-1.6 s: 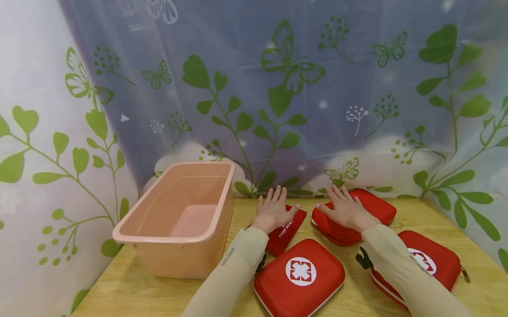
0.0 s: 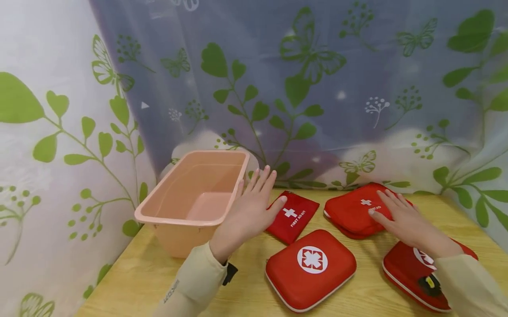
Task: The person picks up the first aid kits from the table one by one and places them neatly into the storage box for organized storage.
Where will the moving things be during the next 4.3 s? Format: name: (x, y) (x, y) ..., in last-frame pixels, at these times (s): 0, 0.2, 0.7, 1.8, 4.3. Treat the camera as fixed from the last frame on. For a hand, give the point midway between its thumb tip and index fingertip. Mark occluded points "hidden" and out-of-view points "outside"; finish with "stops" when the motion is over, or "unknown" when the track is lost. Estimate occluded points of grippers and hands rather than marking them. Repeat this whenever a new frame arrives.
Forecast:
right hand: (367, 200) (381, 204) (403, 221) (427, 241) (425, 245)

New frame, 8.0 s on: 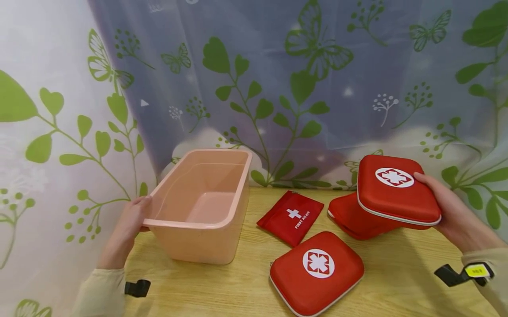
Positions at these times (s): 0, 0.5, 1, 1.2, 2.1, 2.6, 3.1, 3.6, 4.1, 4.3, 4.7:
red hard-shell first aid case with round white emblem: hidden hidden (357, 176) (348, 178) (312, 174) (286, 170) (264, 171) (252, 172) (239, 173) (237, 173) (228, 175)

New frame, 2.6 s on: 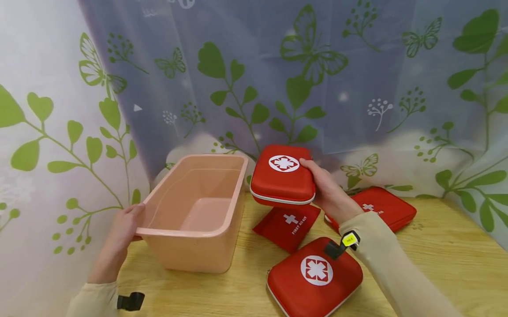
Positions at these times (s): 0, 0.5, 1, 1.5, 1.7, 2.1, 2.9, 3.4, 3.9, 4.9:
red hard-shell first aid case with round white emblem: (283, 174) (261, 175) (248, 177) (236, 178) (233, 178) (224, 180) (203, 185) (203, 205) (211, 219) (211, 219)
right hand: (296, 161) (276, 162) (264, 163) (253, 163) (250, 163) (242, 163) (216, 164) (211, 172) (204, 186) (220, 189)

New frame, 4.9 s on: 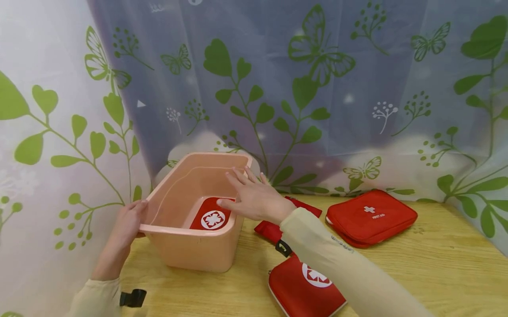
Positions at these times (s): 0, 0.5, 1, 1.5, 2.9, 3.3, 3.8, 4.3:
right hand: (224, 188) (243, 184) (264, 180) (286, 181) (344, 200) (346, 212) (342, 216) (344, 222)

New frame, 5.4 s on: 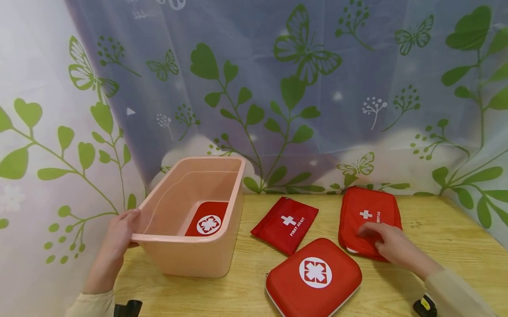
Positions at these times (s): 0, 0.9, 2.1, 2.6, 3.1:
large red soft zippered first aid bag: (370, 221) (374, 225) (375, 225) (380, 225) (381, 227)
right hand: (361, 235) (380, 216) (376, 222) (378, 222) (382, 220)

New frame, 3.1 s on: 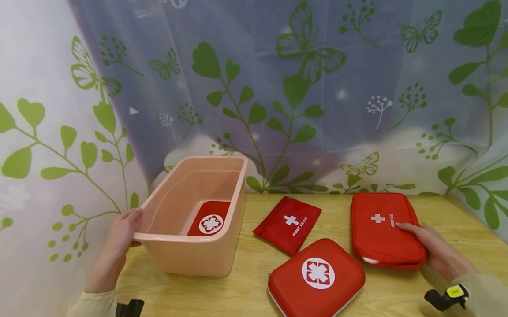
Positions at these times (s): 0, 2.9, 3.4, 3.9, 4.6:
large red soft zippered first aid bag: (386, 228) hidden hidden (354, 187) (340, 182)

